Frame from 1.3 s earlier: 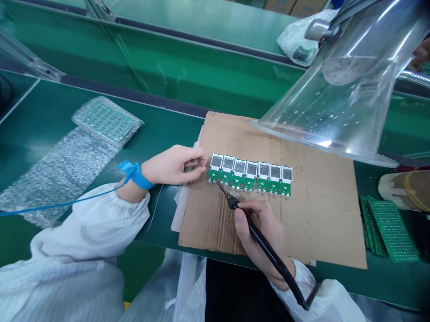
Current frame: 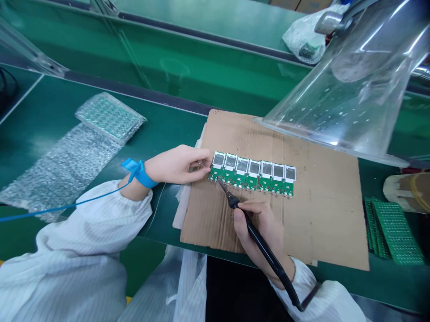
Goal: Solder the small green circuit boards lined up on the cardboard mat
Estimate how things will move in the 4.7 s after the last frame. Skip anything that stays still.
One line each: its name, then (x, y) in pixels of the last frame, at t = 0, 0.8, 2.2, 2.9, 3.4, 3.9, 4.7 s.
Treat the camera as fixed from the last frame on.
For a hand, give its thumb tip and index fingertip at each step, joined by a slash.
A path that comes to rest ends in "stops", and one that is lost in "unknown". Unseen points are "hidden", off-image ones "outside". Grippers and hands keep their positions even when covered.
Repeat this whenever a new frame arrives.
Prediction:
black soldering iron: (257, 235) (252, 232) (326, 240) (332, 190) outside (355, 254) (333, 264)
brown cardboard sheet: (255, 188) (255, 188) (255, 188) (249, 177) (264, 174) stops
thin solder wire: (161, 195) (160, 193) (164, 173) (150, 190) (169, 215) (203, 209) (249, 202)
small green circuit board: (217, 166) (217, 166) (217, 166) (222, 179) (267, 200) stops
small green circuit board: (229, 169) (229, 169) (229, 169) (230, 172) (264, 186) stops
small green circuit board: (241, 173) (241, 173) (241, 173) (241, 166) (268, 174) stops
small green circuit board: (253, 174) (253, 174) (253, 174) (250, 160) (270, 162) stops
small green circuit board: (266, 176) (266, 176) (266, 176) (267, 155) (271, 151) stops
small green circuit board: (277, 179) (277, 179) (277, 179) (277, 149) hidden hidden hidden
left hand: (208, 170)/(205, 171) (206, 168)/(203, 170) (196, 116)/(196, 123) (185, 131)/(181, 137) (202, 182)/(193, 182) (257, 192)/(253, 191) (250, 201)/(249, 203)
right hand: (237, 208)/(239, 209) (233, 206)/(234, 205) (292, 261)/(303, 236) (324, 190)/(321, 172) outside (334, 234)/(349, 225) (303, 240)/(310, 241)

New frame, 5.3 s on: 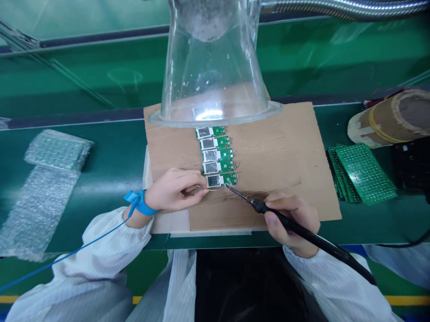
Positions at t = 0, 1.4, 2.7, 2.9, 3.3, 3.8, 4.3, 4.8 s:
black soldering iron: (288, 224) (301, 207) (279, 198) (279, 199) (290, 194) (298, 166) (279, 179) (280, 179)
thin solder wire: (208, 190) hidden (212, 175) (213, 174) (194, 183) (164, 196) (171, 194) (173, 194)
small green circuit board: (222, 181) (221, 181) (224, 190) stops
small green circuit board: (219, 167) (219, 167) (219, 167) (219, 167) (218, 167) (224, 179) stops
left hand: (207, 189)/(204, 192) (204, 186)/(208, 185) (208, 176)/(206, 177) (210, 176)/(207, 178) (199, 169)/(201, 170) (205, 160)/(203, 162) (204, 162)/(202, 167) (206, 161)/(204, 166)
right hand: (263, 210)/(268, 208) (276, 196)/(283, 192) (256, 188)/(262, 187) (254, 188)/(258, 187) (265, 185)/(268, 182) (281, 156)/(282, 162) (257, 170)/(261, 171) (258, 170)/(262, 170)

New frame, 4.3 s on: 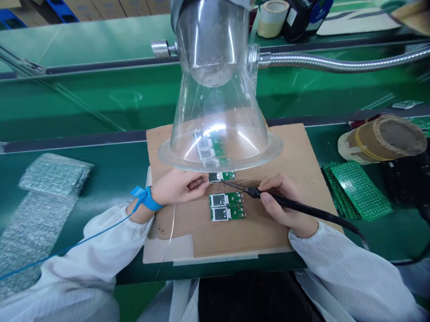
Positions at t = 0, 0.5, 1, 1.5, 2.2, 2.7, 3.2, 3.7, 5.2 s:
black soldering iron: (281, 201) (281, 201) (292, 189) (277, 185) (281, 183) (278, 182) (278, 181) (274, 180) (278, 180)
thin solder wire: (173, 219) (176, 219) (179, 218) (178, 216) (177, 216) (178, 216) (178, 217) stops
small green circuit board: (221, 176) (221, 176) (223, 189) stops
left hand: (206, 184)/(204, 188) (208, 183)/(205, 187) (208, 182)/(210, 184) (205, 173)/(210, 171) (204, 171)/(205, 174) (209, 171)/(200, 178) (209, 171)/(205, 176) stops
right hand: (259, 192)/(262, 192) (260, 192)/(263, 192) (278, 178)/(278, 180) (257, 175)/(258, 179) (259, 173)/(261, 177) (260, 172)/(261, 176) (261, 169)/(263, 176) (254, 170)/(257, 177) (258, 169)/(260, 177)

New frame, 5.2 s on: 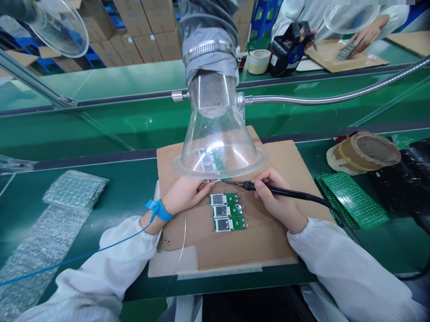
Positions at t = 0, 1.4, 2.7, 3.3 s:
black soldering iron: (272, 190) (343, 175) (276, 188) (268, 192)
right hand: (254, 180)/(257, 187) (324, 164)/(323, 171) (257, 181)/(257, 184) (249, 185)/(251, 186)

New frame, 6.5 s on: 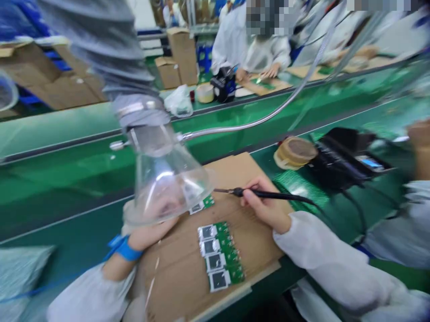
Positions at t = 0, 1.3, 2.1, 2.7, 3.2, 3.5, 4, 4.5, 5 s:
black soldering iron: (259, 193) (235, 205) (232, 201) (227, 202) (234, 196) (235, 192) (225, 191) stops
small green circuit board: (196, 194) (196, 194) (196, 194) (196, 194) (196, 195) (200, 207) stops
left hand: (177, 210)/(175, 214) (180, 216)/(180, 216) (181, 209)/(179, 209) (181, 208)/(180, 209) (179, 204)/(180, 205) (181, 204)/(185, 204) (178, 196)/(177, 199) stops
right hand: (241, 191)/(244, 193) (232, 203)/(235, 204) (226, 198)/(231, 199) (222, 201)/(227, 200) (229, 192)/(234, 194) (229, 184)/(235, 188) (218, 187)/(224, 189) stops

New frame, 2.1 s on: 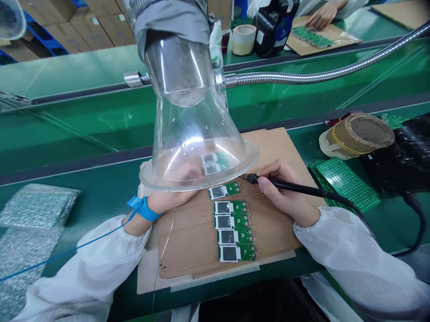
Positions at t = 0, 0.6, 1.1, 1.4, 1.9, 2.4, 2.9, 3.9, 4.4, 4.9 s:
black soldering iron: (277, 183) (271, 183) (285, 178) (293, 173) (269, 169) (267, 168) (267, 168) (287, 164) outside outside
small green circuit board: (218, 168) (218, 168) (219, 168) (222, 181) stops
left hand: (202, 179)/(199, 179) (202, 178)/(200, 180) (200, 174)/(201, 175) (203, 175)/(206, 175) (200, 165)/(198, 168) stops
right hand: (257, 178)/(260, 179) (251, 180)/(256, 180) (264, 171)/(267, 174) (269, 162)/(271, 168) (250, 163)/(254, 167) (247, 164)/(251, 167) (246, 163)/(252, 166) (261, 154)/(263, 158) outside outside

